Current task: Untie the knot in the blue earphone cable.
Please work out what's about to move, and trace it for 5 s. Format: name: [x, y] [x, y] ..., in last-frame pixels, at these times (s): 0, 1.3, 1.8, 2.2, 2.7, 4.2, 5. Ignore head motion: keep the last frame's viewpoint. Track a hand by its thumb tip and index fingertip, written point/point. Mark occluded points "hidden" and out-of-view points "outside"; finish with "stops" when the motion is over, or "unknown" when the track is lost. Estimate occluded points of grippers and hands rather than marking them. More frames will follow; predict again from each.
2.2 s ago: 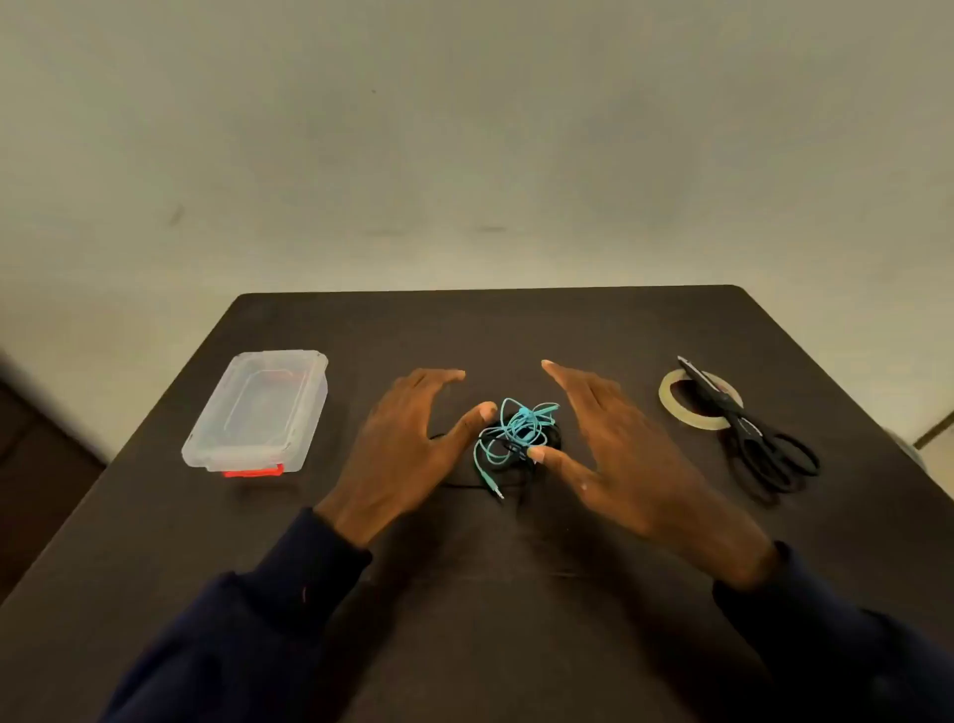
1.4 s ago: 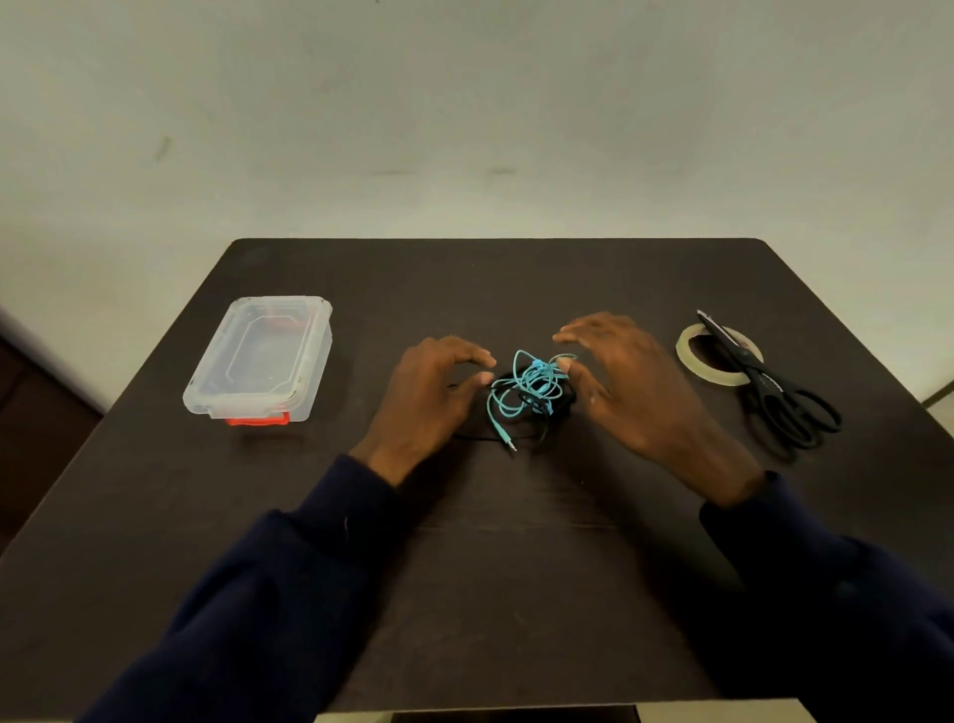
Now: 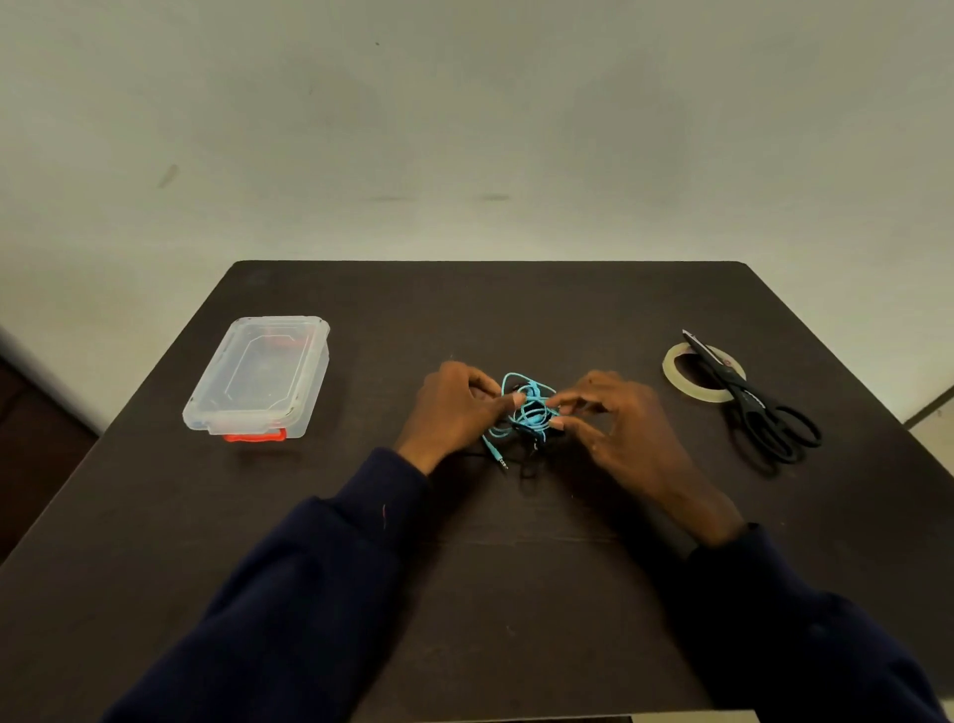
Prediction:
blue earphones: [529, 411] [534, 408] [531, 404] [551, 406] [525, 417] [545, 404] [533, 399]
black earphones: [531, 441] [531, 441] [536, 435] [554, 436] [531, 452] [547, 422] [525, 421]
left hand: [518, 398]/[505, 402] [460, 421]/[484, 423] [494, 447]/[490, 458] [454, 388]/[471, 379] [467, 314]/[478, 306] [382, 299]/[395, 321] [470, 391]/[472, 358]
right hand: [557, 422]/[549, 398] [578, 397]/[579, 376] [540, 423]/[531, 398] [598, 424]/[585, 416] [506, 381]/[506, 369] [540, 380]/[537, 372] [528, 372]/[519, 357]

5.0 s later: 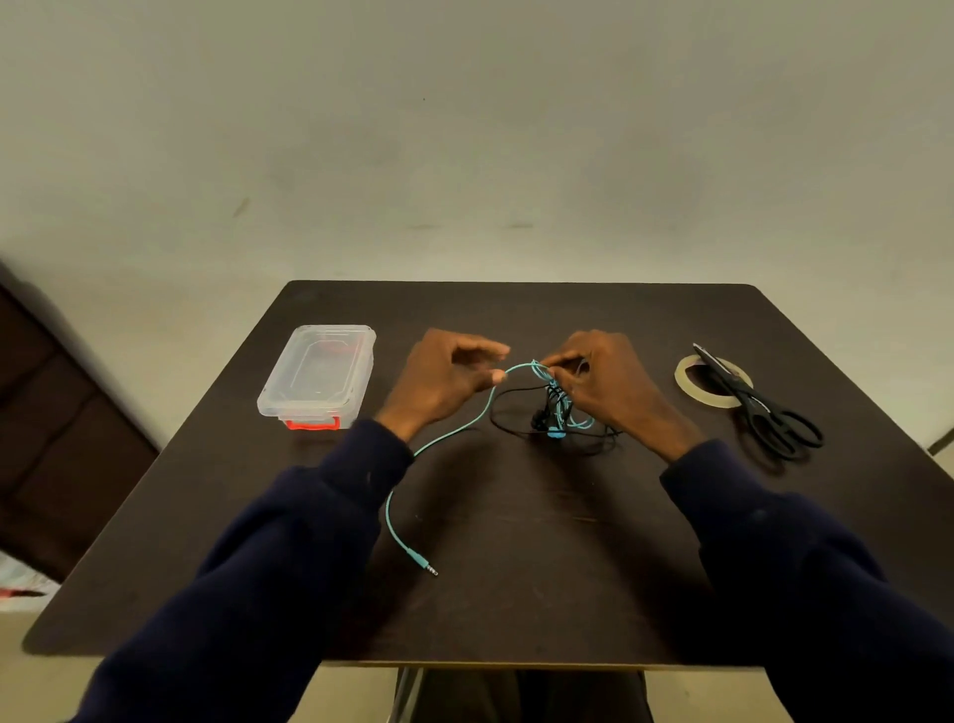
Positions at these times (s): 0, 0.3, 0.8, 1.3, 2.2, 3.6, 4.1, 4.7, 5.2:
blue earphones: [556, 397] [564, 405] [572, 379] [553, 372] [499, 332] [528, 365] [511, 406] [546, 389] [542, 389]
black earphones: [549, 416] [559, 420] [567, 416] [566, 410] [592, 409] [576, 417] stops
left hand: [502, 385]/[504, 358] [546, 365]/[545, 364] [512, 342]/[512, 342] [476, 405]/[488, 387] [473, 307]/[480, 329] [478, 355]/[484, 371] [502, 367]/[509, 376] [474, 351]/[478, 362] [501, 407]/[502, 374]
right hand: [552, 373]/[543, 360] [553, 378]/[551, 372] [555, 386]/[554, 367] [564, 381]/[583, 348] [604, 394]/[593, 385] [587, 363]/[582, 359] [524, 372]/[517, 344] [565, 378]/[562, 376] [560, 366]/[557, 361]

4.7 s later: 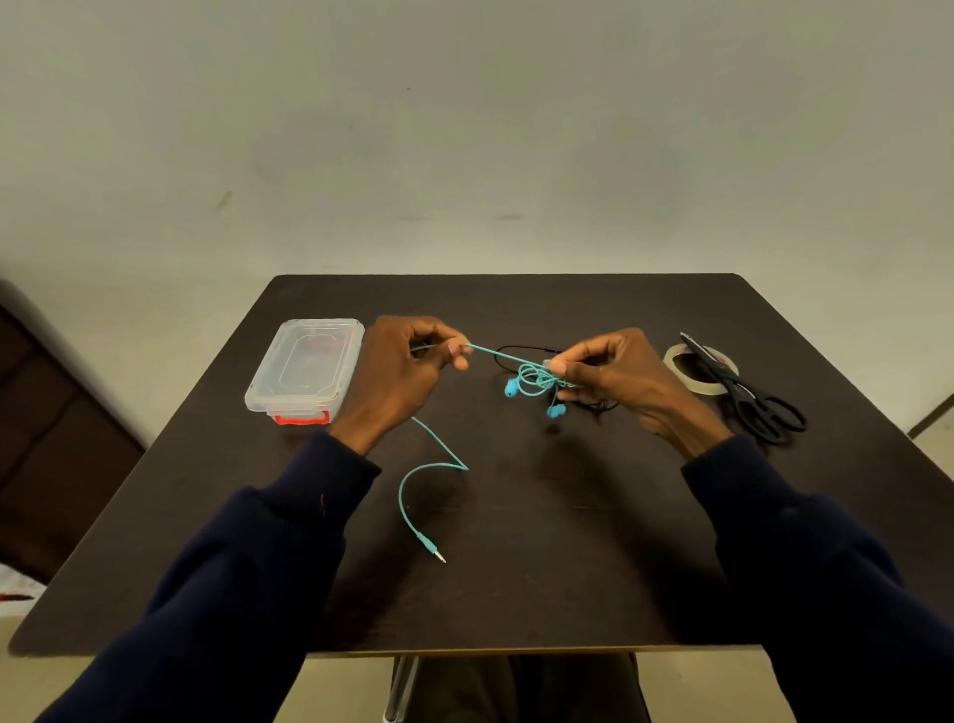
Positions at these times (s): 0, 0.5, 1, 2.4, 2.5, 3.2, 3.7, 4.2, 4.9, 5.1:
blue earphones: [535, 379] [532, 379] [529, 378] [529, 373] [521, 376] [500, 378] [484, 363] [467, 359] [508, 354] [517, 356]
black earphones: [574, 400] [574, 400] [574, 400] [574, 400] [574, 400] [574, 400] [574, 400] [565, 404] [541, 401] [541, 401]
left hand: [463, 342]/[467, 353] [491, 397]/[491, 365] [519, 364]/[523, 359] [479, 355]/[486, 358] [481, 358]/[488, 358] [490, 358]/[493, 349] [458, 345]/[466, 340] [437, 346]/[446, 337] [485, 348]/[494, 336] [491, 349]/[494, 337]
right hand: [554, 367]/[551, 366] [549, 356]/[546, 350] [548, 358]/[547, 352] [548, 368]/[547, 358] [542, 374]/[542, 362] [516, 379]/[505, 366] [530, 419]/[516, 388] [564, 390]/[556, 388] [523, 371]/[515, 353] [530, 365]/[525, 351]

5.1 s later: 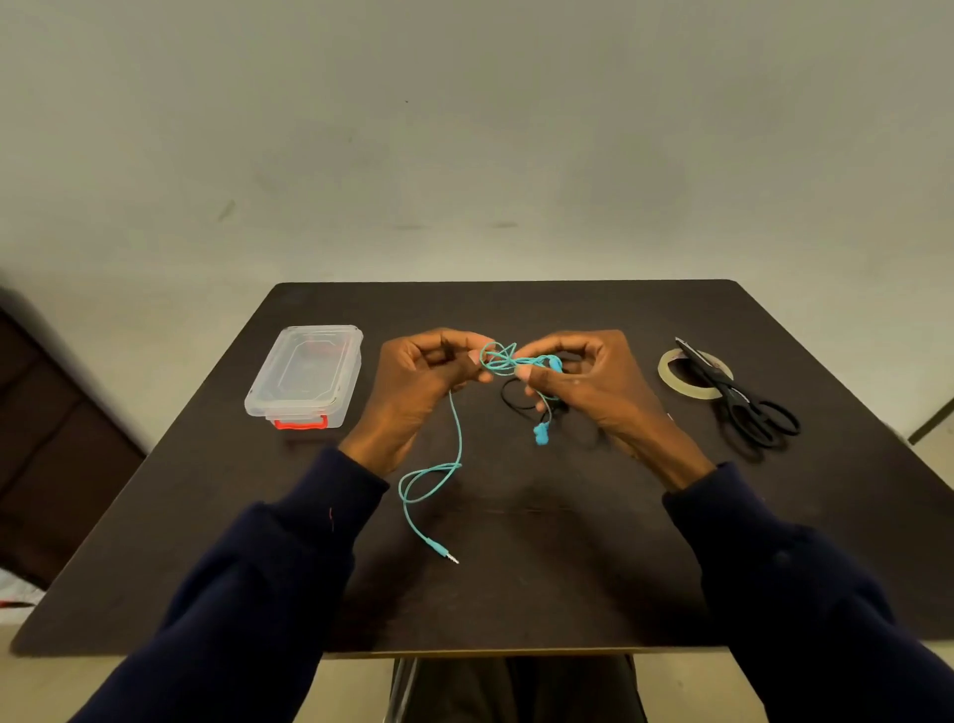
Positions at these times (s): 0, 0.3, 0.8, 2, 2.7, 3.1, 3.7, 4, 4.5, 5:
blue earphones: [510, 361] [505, 356] [500, 363] [498, 392] [502, 404] [505, 390] [491, 382] [491, 383] [490, 398] [509, 412]
left hand: [485, 354]/[488, 342] [506, 367]/[497, 341] [495, 365]/[495, 358] [491, 388]/[491, 383] [478, 388]/[477, 380] [471, 382]/[474, 378] [454, 374]/[468, 371] [456, 374]/[468, 371] [444, 391]/[458, 394] [481, 382]/[472, 380]
right hand: [522, 370]/[518, 356] [523, 365]/[522, 348] [506, 375]/[523, 352] [500, 404]/[501, 392] [504, 384]/[507, 384] [550, 361]/[544, 357] [538, 370]/[528, 353] [521, 410]/[508, 385] [527, 401]/[520, 381] [521, 375]/[513, 369]

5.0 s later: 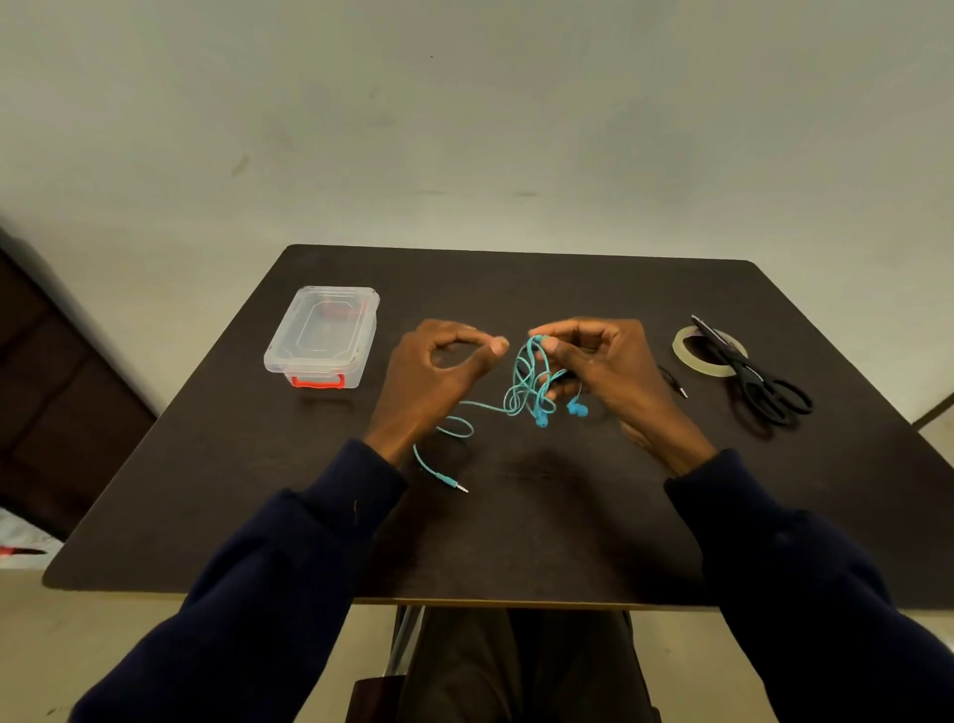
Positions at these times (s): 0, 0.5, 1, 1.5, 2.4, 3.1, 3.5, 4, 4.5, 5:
blue earphones: [531, 377] [505, 382] [511, 390] [513, 373] [530, 372] [518, 383] [508, 366] [512, 375] [482, 354] [505, 354]
left hand: [506, 345]/[495, 344] [505, 369]/[493, 342] [528, 375]/[529, 367] [494, 341]/[506, 344] [511, 370]/[508, 345] [508, 358]/[500, 357] [485, 348]/[484, 354] [495, 344]/[494, 355] [443, 339]/[450, 340] [484, 339]/[490, 339]
right hand: [545, 340]/[536, 335] [546, 365]/[538, 338] [543, 362]/[538, 343] [545, 372]/[545, 368] [537, 336]/[538, 331] [534, 361]/[529, 353] [564, 340]/[558, 339] [523, 351]/[522, 336] [578, 343]/[559, 341] [502, 360]/[533, 321]

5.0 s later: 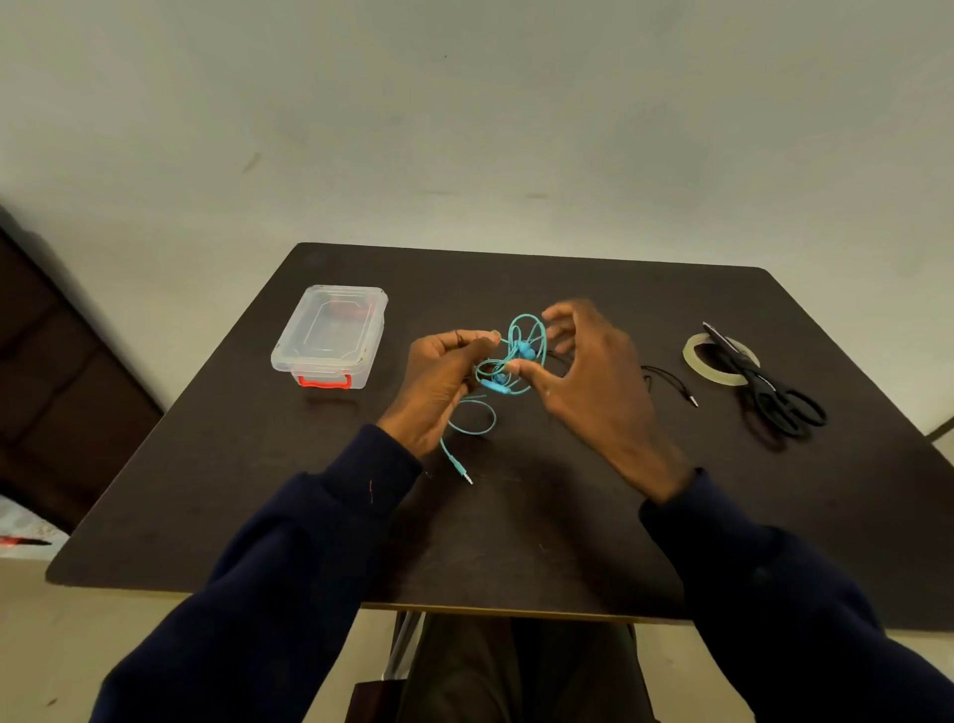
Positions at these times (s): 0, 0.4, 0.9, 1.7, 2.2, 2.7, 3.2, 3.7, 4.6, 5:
blue earphones: [514, 358] [516, 349] [501, 360] [521, 374] [507, 371] [520, 391] [513, 384] [517, 380] [527, 388] [520, 383]
left hand: [493, 342]/[499, 343] [497, 360]/[499, 349] [500, 377]/[497, 354] [511, 386]/[500, 344] [495, 375]/[496, 368] [503, 388]/[505, 358] [494, 374]/[501, 372] [506, 384]/[504, 376] [518, 399]/[529, 366] [514, 384]/[514, 367]
right hand: [511, 364]/[544, 325] [498, 408]/[513, 378] [501, 392]/[502, 378] [560, 343]/[544, 333] [552, 349]/[551, 336] [541, 358]/[535, 344] [526, 370]/[526, 370] [546, 344]/[545, 344] [543, 359]/[542, 353] [536, 373]/[532, 357]

